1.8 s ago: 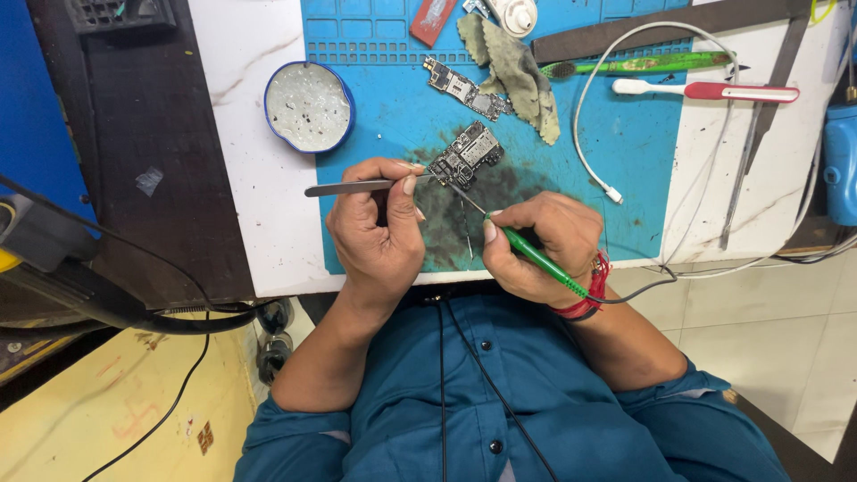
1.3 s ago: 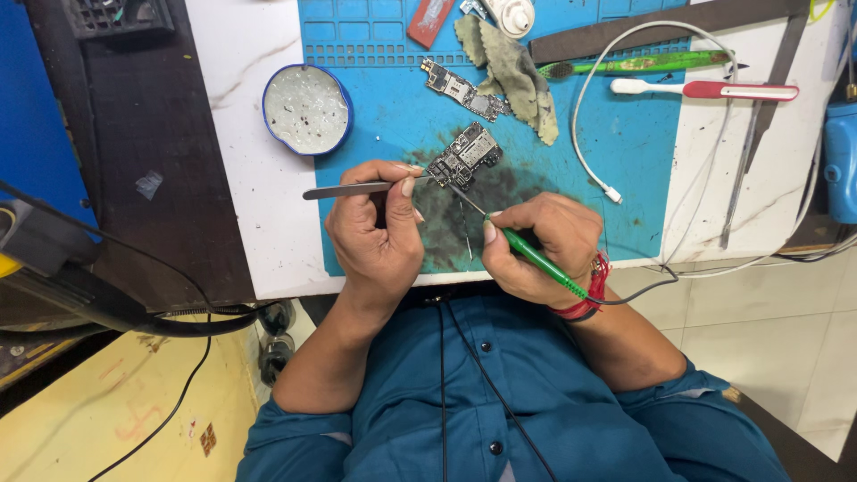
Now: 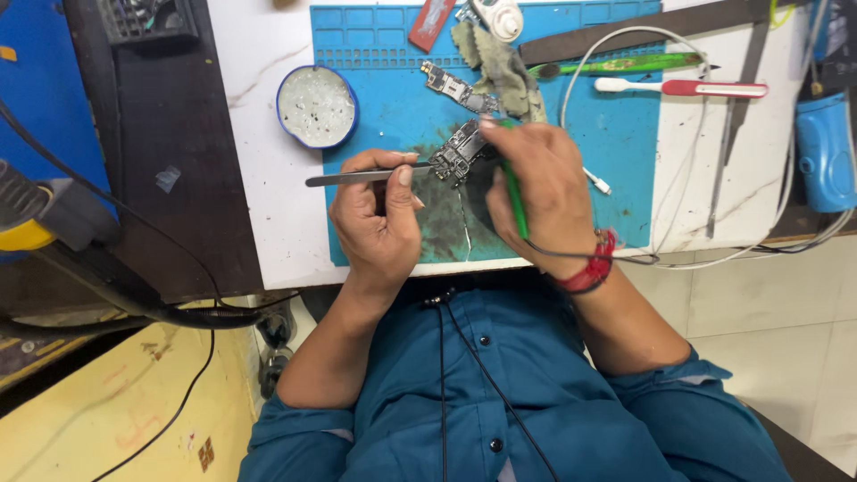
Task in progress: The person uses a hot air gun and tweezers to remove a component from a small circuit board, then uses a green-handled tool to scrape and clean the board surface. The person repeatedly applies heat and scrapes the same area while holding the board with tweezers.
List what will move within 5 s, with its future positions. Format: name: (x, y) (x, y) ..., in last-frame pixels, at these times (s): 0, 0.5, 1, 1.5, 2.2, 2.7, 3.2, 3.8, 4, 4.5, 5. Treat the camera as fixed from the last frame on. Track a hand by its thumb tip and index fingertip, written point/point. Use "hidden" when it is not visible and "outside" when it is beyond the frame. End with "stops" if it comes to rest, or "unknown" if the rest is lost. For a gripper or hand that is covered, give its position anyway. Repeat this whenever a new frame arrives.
metal tweezers: (367, 175) (352, 223) (361, 177) (379, 176) stops
green-handled soldering tool: (514, 187) (505, 185) (534, 183) (534, 203) (532, 210) stops
small black circuit board with metal shield: (458, 150) (451, 156) (440, 151) stops
left hand: (405, 169)/(399, 159) (389, 213)/(377, 198) (399, 172)/(392, 160) (414, 166)/(410, 154) stops
right hand: (505, 177)/(487, 124) (459, 194)/(478, 135) (507, 162)/(504, 130) (501, 185)/(514, 179) (497, 186)/(509, 183) (495, 187)/(508, 183) (496, 185)/(509, 182) (493, 188)/(506, 183) (492, 189)/(504, 184) (499, 187)/(511, 184) (498, 186)/(511, 183)

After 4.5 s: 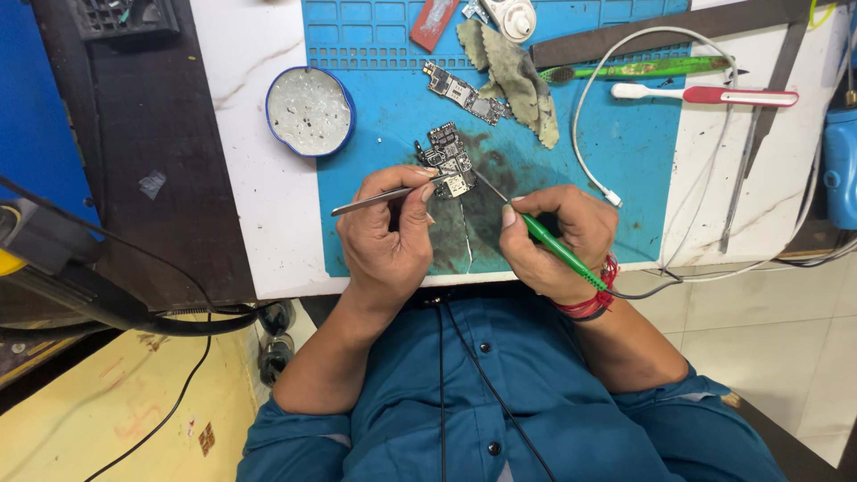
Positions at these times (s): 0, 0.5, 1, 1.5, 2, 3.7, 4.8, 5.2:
metal tweezers: (388, 195) (389, 194) (388, 194) (388, 193) (389, 189) (396, 216) (478, 209) (510, 225)
black and yellow hot air gun: (40, 278) (40, 278) (40, 278) (40, 278) (40, 278) (40, 278) (47, 267) outside
left hand: (426, 182)/(421, 174) (427, 183)/(421, 175) (426, 182)/(422, 174) (426, 182)/(421, 174) (426, 179)/(421, 169) (440, 203)/(430, 188) (139, 303)/(110, 300) (107, 320)/(54, 302)

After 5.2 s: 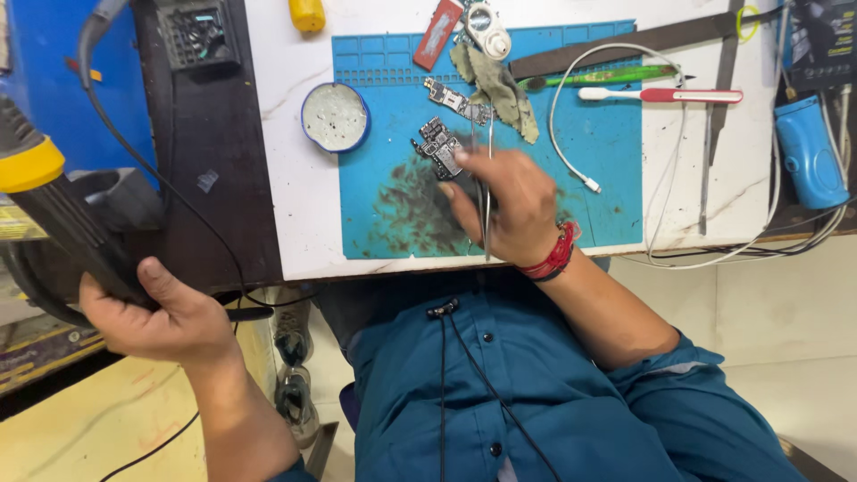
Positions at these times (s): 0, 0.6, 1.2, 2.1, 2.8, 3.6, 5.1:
metal tweezers: (487, 185) (428, 224) (492, 192) (474, 142) (510, 93) (526, 70) (507, 147)
small black circuit board with metal shield: (441, 147) (437, 144) (432, 139) (448, 121) (425, 116) stops
black and yellow hot air gun: (56, 208) (414, 190) (315, 198) (293, 67) (316, 31) (328, 20) (325, 27)
dirty grey-green cloth: (497, 86) (497, 86) (497, 86) (502, 56) (475, 51) (485, 46) (492, 53)
long narrow phone circuit board: (457, 102) (457, 102) (457, 102) (473, 60) (450, 47) stops
left hand: (155, 270)/(114, 262) (402, 312)/(372, 291) (303, 243)/(285, 189) outside/(296, 37) outside/(321, 2) outside/(333, 2) outside/(339, 10)
right hand: (450, 188)/(464, 158) (418, 224)/(396, 206) (436, 193)/(452, 174) (441, 162)/(452, 110) (483, 90)/(502, 36) (493, 68)/(504, 30) (482, 145)/(486, 128)

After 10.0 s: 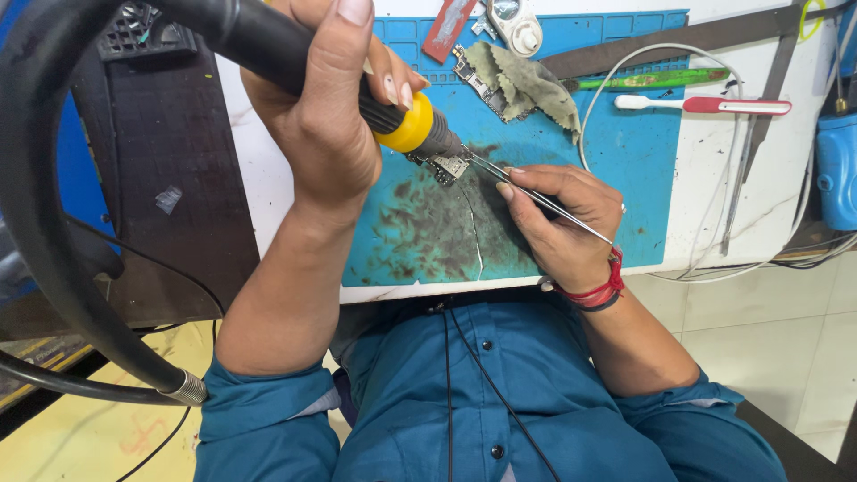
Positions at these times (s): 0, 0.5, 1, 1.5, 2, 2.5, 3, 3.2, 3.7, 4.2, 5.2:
metal tweezers: (538, 197) (539, 196) (540, 196) (541, 198) (542, 198) (542, 199) (553, 196) (553, 193) (555, 209) (539, 206) (555, 205)
black and yellow hot air gun: (345, 88) (348, 89) (348, 89) (346, 88) (348, 89) (348, 89) (331, 85) (331, 93) (289, 174) outside (59, 307)
left hand: (351, 11)/(363, 55) (354, 10)/(367, 58) (352, 13)/(364, 49) (351, 16)/(363, 48) (351, 16)/(364, 52) (349, 16)/(365, 57) (330, 11)/(339, 50) (321, 17)/(333, 56) (149, 158)/(251, 137) outside (447, 231)/(392, 189)
right hand: (506, 190)/(513, 172) (506, 189)/(513, 172) (507, 190)/(513, 172) (508, 188)/(514, 173) (508, 190)/(514, 173) (507, 190)/(514, 173) (518, 183)/(527, 168) (521, 180)/(530, 163) (511, 179)/(526, 161) (508, 198)/(520, 180) (519, 197)/(535, 173)

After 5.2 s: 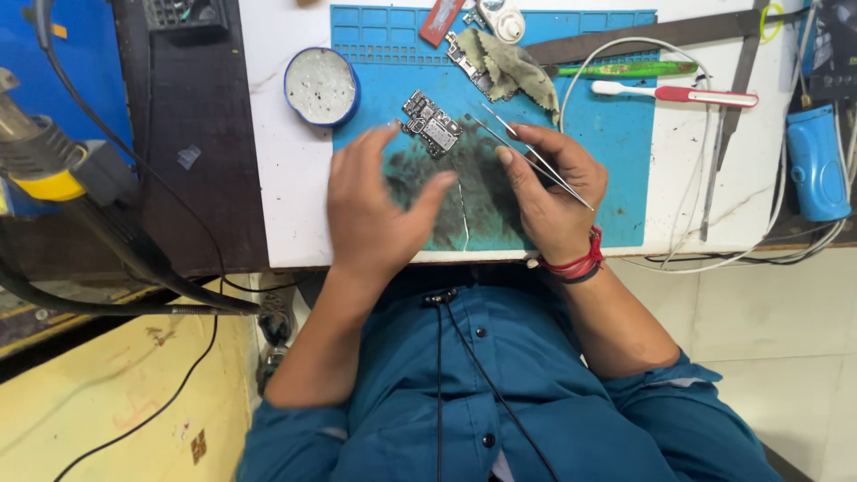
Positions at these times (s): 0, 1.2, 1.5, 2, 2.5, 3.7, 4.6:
metal tweezers: (538, 161) (535, 173) (519, 179) (514, 179) (516, 175) (520, 169) (517, 178)
round blue tin of flux paste: (321, 87) (413, 159) (424, 159) (425, 163) (425, 165) (309, 108) (309, 108)
left hand: (436, 182)/(385, 136) (433, 193)/(377, 124) (446, 191)/(392, 128) (449, 193)/(395, 132) (447, 195)/(394, 134) (352, 141)/(267, 91) (417, 180)/(418, 158)
right hand: (505, 153)/(519, 130) (507, 172)/(526, 151) (490, 178)/(503, 165) (481, 174)/(493, 158) (488, 175)/(498, 160) (488, 163)/(495, 154) (484, 170)/(491, 161)

